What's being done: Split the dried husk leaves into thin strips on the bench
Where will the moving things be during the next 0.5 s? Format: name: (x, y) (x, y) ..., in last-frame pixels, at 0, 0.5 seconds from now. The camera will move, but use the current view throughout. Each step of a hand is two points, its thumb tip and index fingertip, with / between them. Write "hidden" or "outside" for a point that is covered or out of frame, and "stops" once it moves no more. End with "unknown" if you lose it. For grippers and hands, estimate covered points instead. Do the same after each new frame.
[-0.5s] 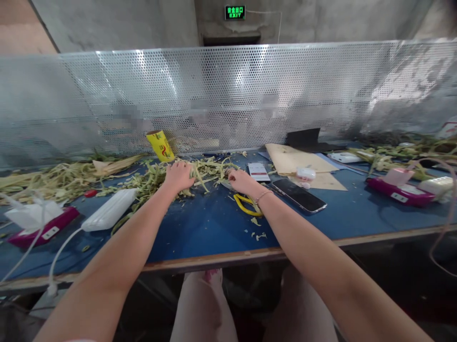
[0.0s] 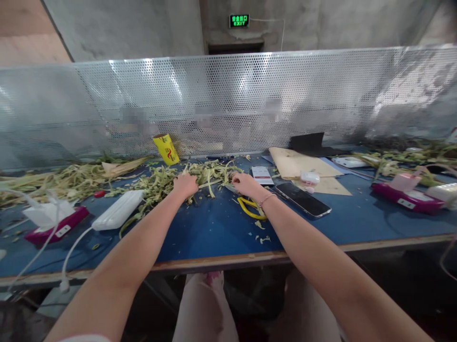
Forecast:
left hand: (197, 184)/(196, 181) (202, 186)/(205, 177)

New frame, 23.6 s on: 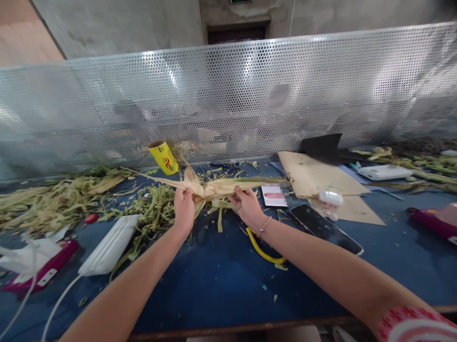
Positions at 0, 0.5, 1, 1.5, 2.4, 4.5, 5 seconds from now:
dried corn husk: (221, 188) (220, 189) (224, 189) (223, 204) (219, 207) (204, 162) (180, 164)
red and yellow scissors: (261, 246) (261, 246) (261, 246) (261, 246) (261, 246) (260, 236) (262, 210)
right hand: (232, 185)/(236, 187) (233, 185)/(239, 189) (225, 201)/(221, 195) (227, 207)/(226, 204) (217, 201)/(219, 207) (269, 235)/(265, 228) (260, 206)/(260, 220)

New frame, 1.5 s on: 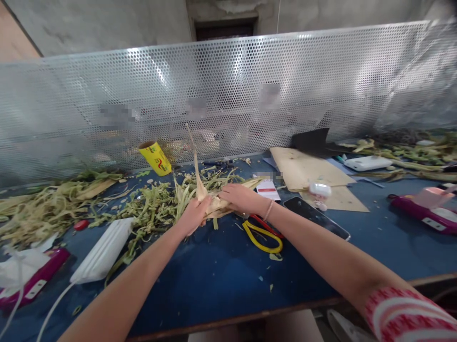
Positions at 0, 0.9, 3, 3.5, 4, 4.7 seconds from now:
dried corn husk: (218, 202) (213, 205) (197, 161) (172, 164) (186, 161) (204, 158)
red and yellow scissors: (258, 231) (258, 231) (254, 231) (255, 205) (246, 217) (242, 219)
left hand: (213, 196)/(210, 211) (206, 194)/(206, 211) (190, 192)/(187, 192) (176, 183)/(177, 180) unknown
right hand: (222, 205)/(221, 202) (210, 199)/(214, 205) (263, 229)/(259, 222) (253, 201)/(253, 215) (238, 226)/(244, 220) (236, 228)/(245, 217)

